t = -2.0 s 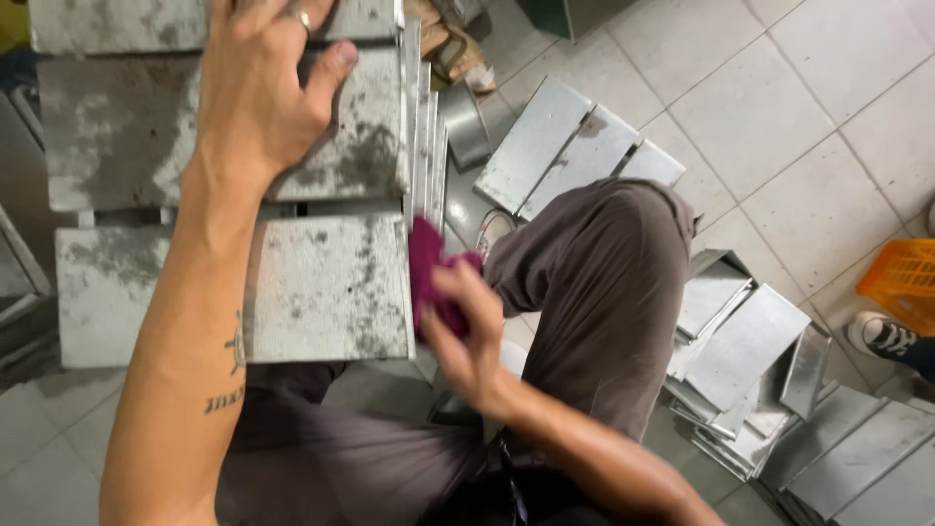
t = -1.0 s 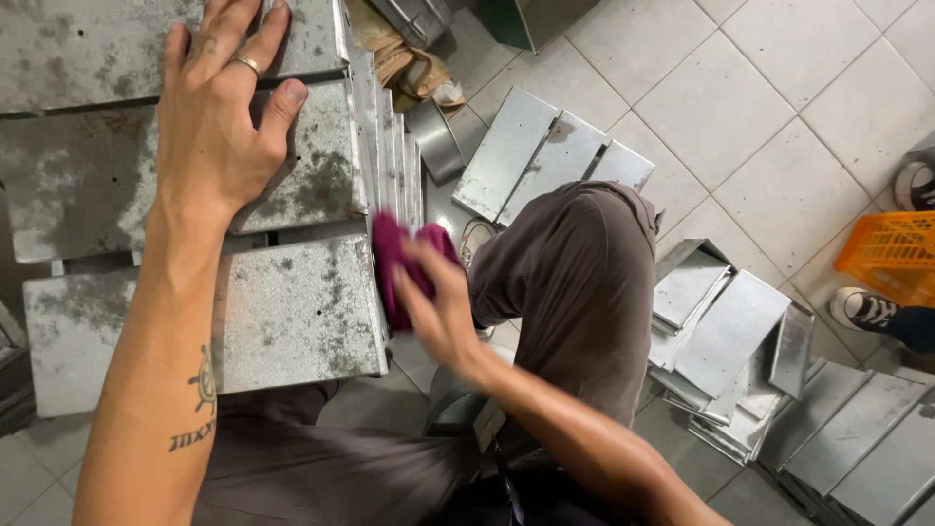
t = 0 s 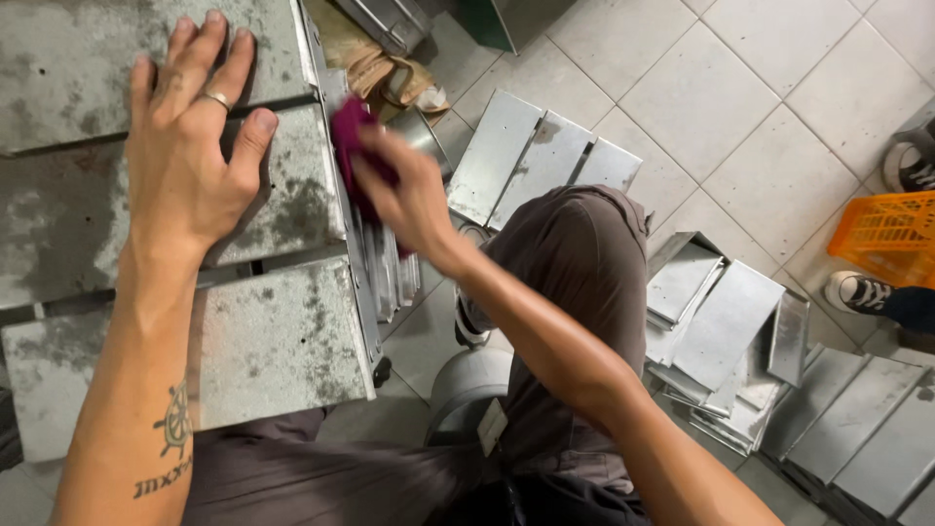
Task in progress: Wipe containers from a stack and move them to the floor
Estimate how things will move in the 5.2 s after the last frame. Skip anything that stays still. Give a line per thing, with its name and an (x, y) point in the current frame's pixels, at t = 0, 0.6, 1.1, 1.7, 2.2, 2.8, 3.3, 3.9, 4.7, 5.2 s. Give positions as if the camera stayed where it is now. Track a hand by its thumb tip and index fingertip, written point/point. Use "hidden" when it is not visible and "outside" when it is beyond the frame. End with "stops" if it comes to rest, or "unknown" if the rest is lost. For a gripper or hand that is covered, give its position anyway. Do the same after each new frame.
stained metal triple loaf pan: (161, 202) (162, 197) (170, 198) (169, 203) (170, 194) (172, 214) (165, 231) (4, 290) outside hidden
magenta cloth: (358, 158) (360, 104) (358, 75) (365, 118) (401, 228) (439, 245) (450, 312) (372, 221) outside outside
left hand: (270, 115)/(247, 40) (279, 115)/(256, 42) (281, 118)/(260, 44) (279, 117)/(255, 42) (275, 112)/(250, 37) (78, 425)/(5, 387) (185, 491)/outside outside outside unknown
right hand: (360, 174)/(352, 150) (352, 114)/(350, 89) (337, 60)/(338, 39) (336, 101)/(335, 73) (357, 197)/(352, 171) (428, 253)/(424, 227) (438, 261)/(434, 236) (374, 85)/(362, 88) outside unknown

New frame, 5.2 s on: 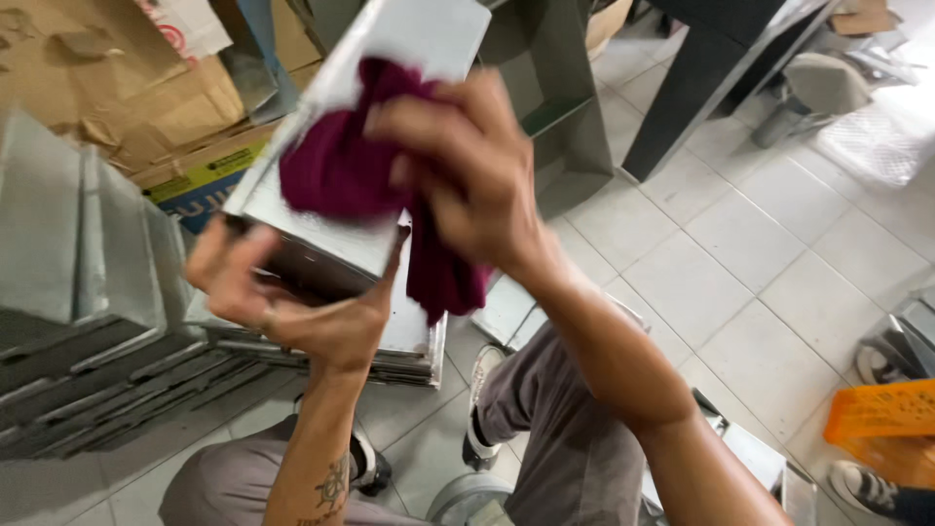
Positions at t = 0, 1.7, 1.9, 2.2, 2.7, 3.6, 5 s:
stained metal triple loaf pan: (358, 153) (236, 142) (229, 162) (242, 176) (235, 178) (365, 218) (316, 231)
magenta cloth: (383, 175) (154, 160) (196, 162) (255, 165) (364, 253) (563, 242) (476, 100)
left hand: (387, 229)/(239, 286) (315, 247)/(60, 196) (309, 245)/(87, 183) (327, 258)/(109, 198) (283, 223)/(66, 184) (292, 377)/(322, 362) (242, 315)/(220, 276)
right hand: (409, 153)/(387, 126) (155, 174)/(148, 154) unknown

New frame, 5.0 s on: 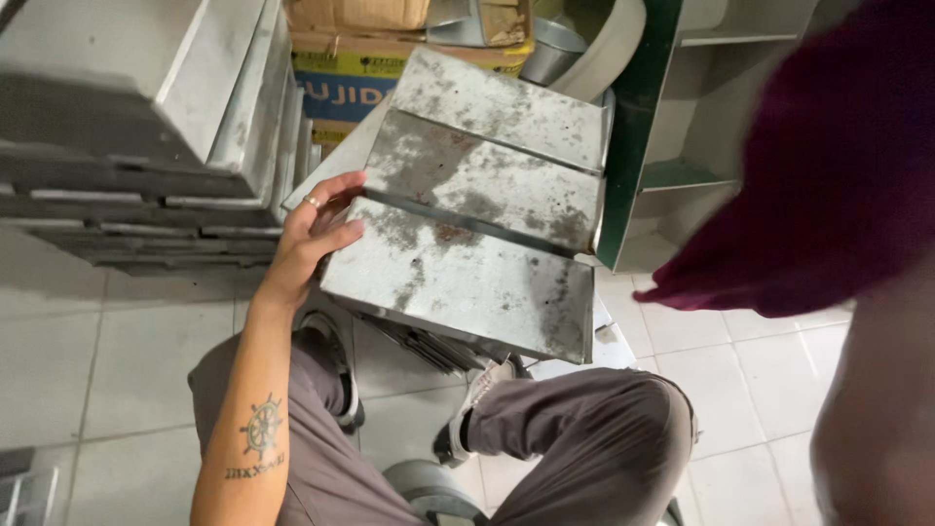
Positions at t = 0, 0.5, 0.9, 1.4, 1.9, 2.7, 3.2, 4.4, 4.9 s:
stained metal triple loaf pan: (479, 190) (448, 188) (458, 189) (471, 187) (496, 192) (584, 108) (533, 75) (784, 338) (683, 344)
magenta cloth: (818, 183) (461, 184) (472, 163) (681, 178) (718, 255) (724, 182) (519, 259) stops
left hand: (369, 235)/(361, 181) (374, 242)/(360, 173) (376, 239)/(366, 174) (354, 238)/(355, 201) (357, 270)/(373, 247) (237, 236)/(335, 178) (218, 276)/(302, 218) (690, 329)/(629, 282) (607, 345)/(599, 319)
right hand: (934, 200)/(924, 103) (462, 203)/(437, 175) (485, 179)/(453, 158) (743, 160)/(724, 121) (782, 259)/(795, 233) (888, 90)/(893, 112) (575, 241)/(579, 235) (787, 466)/(783, 418) (680, 447)/(692, 422)

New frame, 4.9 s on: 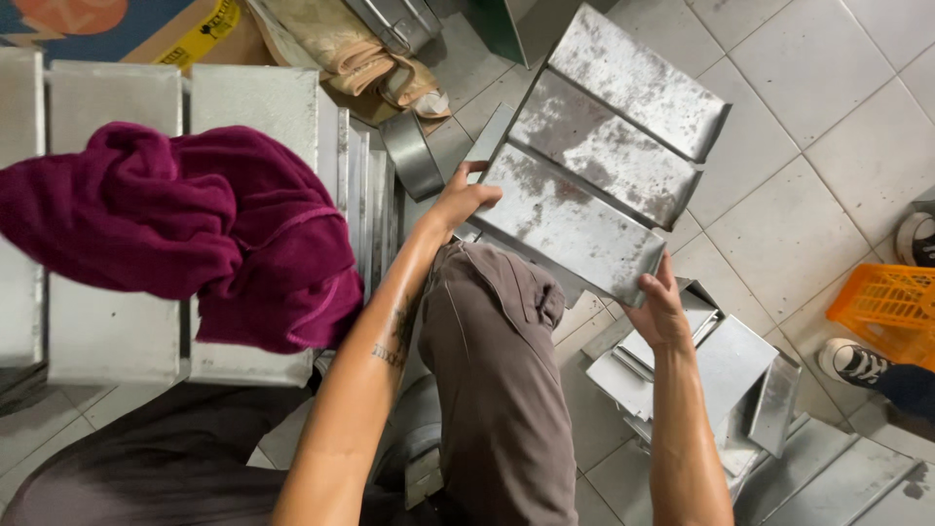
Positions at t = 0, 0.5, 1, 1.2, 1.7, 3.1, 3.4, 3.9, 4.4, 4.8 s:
stained metal triple loaf pan: (602, 149) (585, 230) (578, 222) (555, 215) (561, 204) (550, 207) (546, 208) (570, 198) (568, 201) (552, 165)
left hand: (504, 210)/(493, 174) (491, 256)/(487, 224) (473, 228)/(452, 221) (471, 245)/(455, 237) (465, 217)/(450, 196) (444, 232)/(439, 212) (442, 236)/(437, 217) (477, 245)/(469, 232) (469, 227)/(449, 225) (484, 249)/(465, 261)
right hand: (640, 282)/(652, 238) (591, 341)/(618, 306) (549, 314)/(576, 306) (541, 330)/(541, 321) (598, 295)/(616, 302) (579, 314)/(590, 322) (578, 312)/(592, 317) (625, 282)/(646, 272) (622, 285)/(612, 284) (641, 197)/(654, 207)

